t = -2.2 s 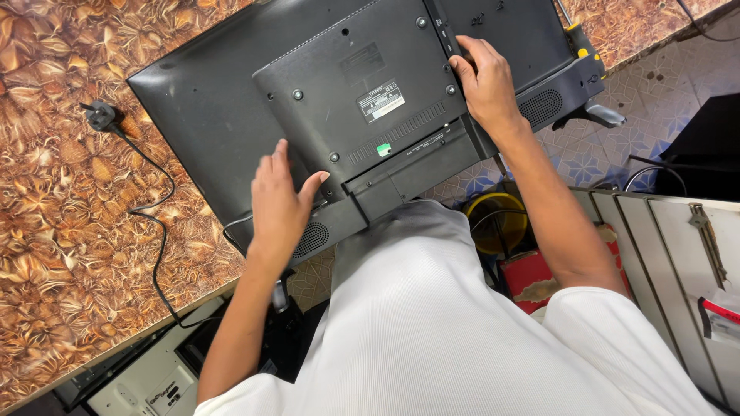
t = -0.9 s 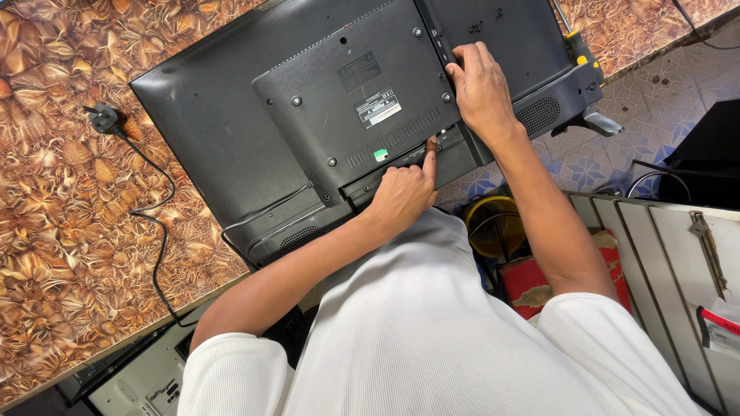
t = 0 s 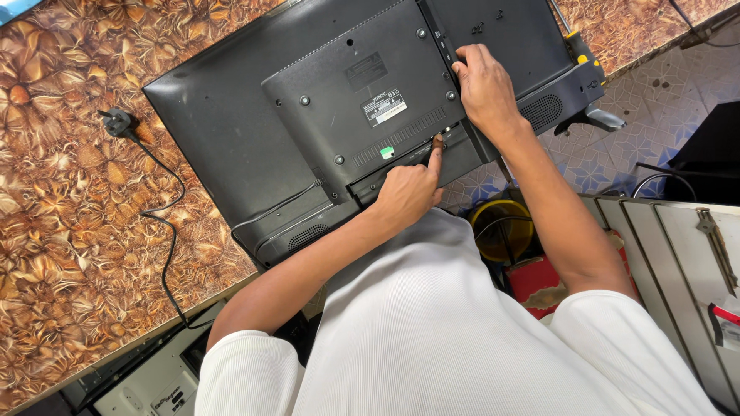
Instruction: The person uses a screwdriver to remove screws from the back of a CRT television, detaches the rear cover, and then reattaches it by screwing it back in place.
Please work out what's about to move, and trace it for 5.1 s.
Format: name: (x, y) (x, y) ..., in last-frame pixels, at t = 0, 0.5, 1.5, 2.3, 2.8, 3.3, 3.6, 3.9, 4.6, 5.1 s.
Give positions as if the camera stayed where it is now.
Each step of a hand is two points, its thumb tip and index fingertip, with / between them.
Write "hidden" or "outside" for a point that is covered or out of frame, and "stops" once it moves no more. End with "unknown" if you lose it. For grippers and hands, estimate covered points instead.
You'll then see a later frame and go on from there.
left hand: (442, 190)/(438, 140) (433, 201)/(422, 151) (440, 197)/(440, 143) (443, 194)/(449, 154) (266, 126)/(235, 117) (305, 96)/(266, 87) (306, 97)/(270, 87) (353, 112)/(357, 99) (446, 194)/(442, 139) (445, 193)/(443, 136)
right hand: (458, 63)/(461, 55) (457, 116)/(457, 97) (461, 130)/(468, 112) (464, 127)/(471, 111) (463, 124)/(469, 113) (470, 117)/(465, 109) (455, 135)/(465, 109) (454, 138)/(460, 100) stops

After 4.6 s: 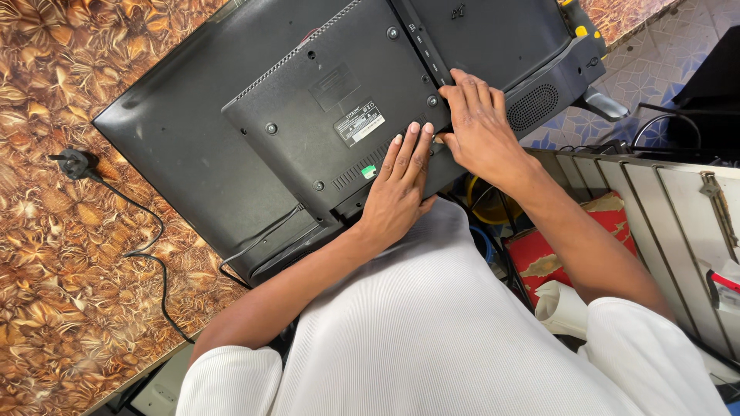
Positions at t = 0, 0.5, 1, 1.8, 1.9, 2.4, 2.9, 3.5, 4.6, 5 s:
left hand: (435, 198)/(425, 141) (434, 196)/(425, 139) (249, 166)/(218, 146) (259, 157)/(235, 152) (261, 152)/(236, 146) (285, 155)/(226, 136) (402, 143)/(423, 104) (407, 137)/(425, 103) (429, 147)/(424, 82) (423, 142)/(425, 87)
right hand: (444, 135)/(443, 96) (444, 135)/(441, 93) (433, 65)/(442, 53) (433, 65)/(446, 65) (433, 66)/(438, 56) (428, 70)/(431, 30) (439, 131)/(444, 135) (442, 142)/(438, 140) (444, 143)/(440, 138) (454, 124)/(454, 119)

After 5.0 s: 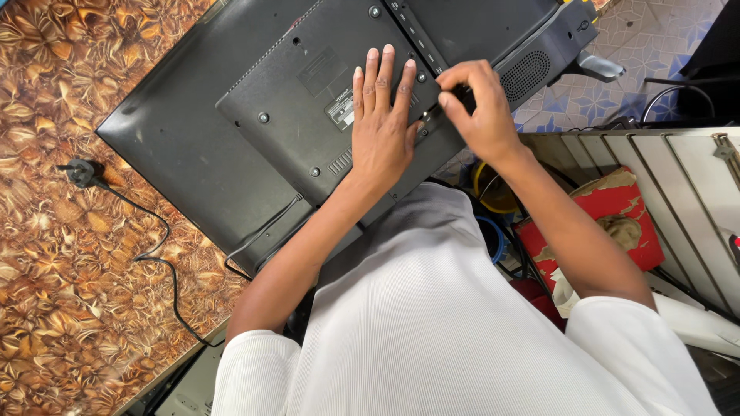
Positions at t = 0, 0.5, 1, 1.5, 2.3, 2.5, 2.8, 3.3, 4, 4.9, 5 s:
left hand: (417, 121)/(413, 61) (239, 82)/(222, 82) (226, 69)/(222, 97) (229, 73)/(231, 100) (231, 72)/(232, 95) (231, 72)/(232, 93) (233, 70)/(229, 89) (235, 69)/(235, 90) (227, 63)/(229, 84) (258, 91)/(220, 89) (305, 114)/(304, 116)
right hand: (444, 95)/(443, 90) (393, 79)/(417, 61) (402, 85)/(414, 60) (422, 201)/(416, 135) (429, 163)/(415, 129) (429, 166)/(415, 130) (420, 174)/(420, 137) (478, 142)/(485, 121) (479, 128)/(481, 111) (438, 99)/(442, 77) (442, 98)/(444, 79)

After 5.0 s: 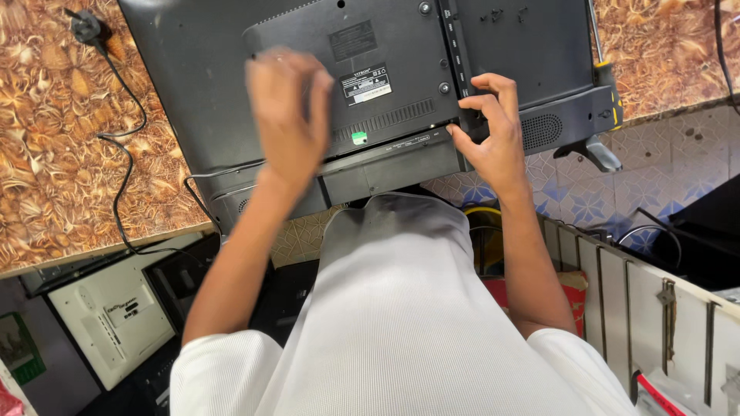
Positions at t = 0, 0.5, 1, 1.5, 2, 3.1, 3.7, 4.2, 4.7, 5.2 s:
left hand: (319, 74)/(318, 75) (434, 179)/(428, 136) (429, 176)/(428, 133) (431, 176)/(429, 138) (426, 165)/(428, 137) (317, 180)/(270, 149) (332, 170)/(314, 155) (442, 168)/(430, 132) (437, 173)/(430, 134) (439, 180)/(429, 130)
right hand: (452, 126)/(462, 109) (456, 122)/(464, 109) (454, 119)/(460, 109) (451, 116)/(455, 109) (455, 119)/(459, 109) (441, 110)/(457, 108) (452, 121)/(461, 109) (429, 162)/(445, 129) (427, 173)/(447, 121) (433, 173)/(445, 121)

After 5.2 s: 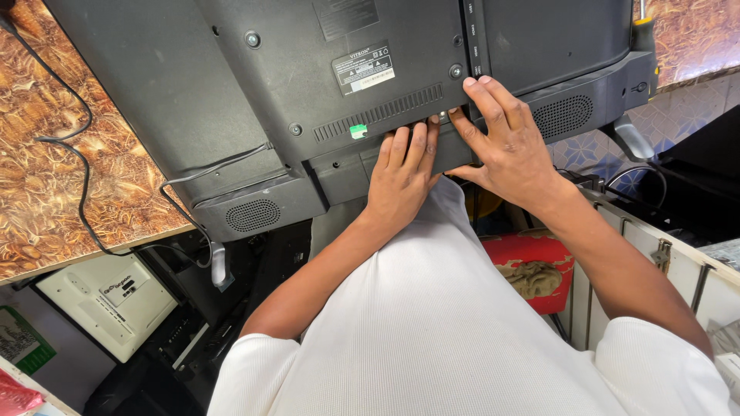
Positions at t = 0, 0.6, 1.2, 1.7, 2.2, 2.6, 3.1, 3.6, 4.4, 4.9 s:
left hand: (442, 167)/(434, 118) (419, 178)/(406, 142) (402, 183)/(382, 146) (341, 198)/(316, 178) (337, 210)/(284, 167) (335, 211)/(285, 168) (317, 210)/(271, 163) (259, 186)/(249, 151) (267, 180)/(269, 157) (477, 26)/(509, 19)
right hand: (438, 168)/(453, 109) (449, 168)/(472, 97) (459, 164)/(471, 91) (449, 181)/(473, 92) (446, 131)/(465, 85) (459, 112)/(465, 88) (463, 105)/(462, 88) (475, 106)/(450, 74) (515, 103)/(531, 68) (650, 36)/(663, 35)

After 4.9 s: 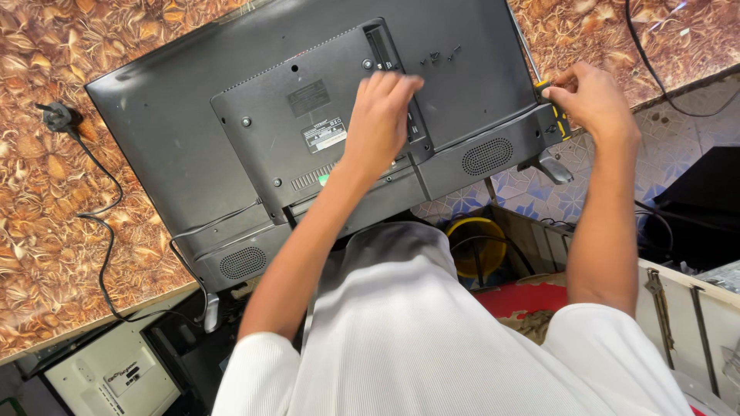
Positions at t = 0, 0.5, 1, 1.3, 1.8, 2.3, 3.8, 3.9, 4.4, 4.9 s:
yellow and black screwdriver: (542, 86) (581, 88) (610, 117) (535, 143) (481, 195) (463, 206) (535, 153) (514, 149) (481, 134) (457, 145)
small black screw: hidden hidden hidden hidden (357, 123) (331, 151) (439, 145) (436, 146) (425, 134) (423, 135)
left hand: (399, 95)/(420, 88) (393, 67)/(416, 62) (400, 75)/(419, 63) (407, 55)/(424, 54) (331, 133)/(343, 123) (328, 147)/(339, 141) (441, 214)/(413, 152) (439, 204)/(413, 152) stops
right hand: (547, 92)/(559, 91) (573, 98)/(582, 103) (611, 131)/(613, 127) (555, 174)/(583, 164) (549, 215)/(579, 208) (530, 222)/(559, 215) (625, 148)/(635, 142) (587, 148)/(646, 122) (519, 141)/(554, 121) (459, 160)/(469, 162)

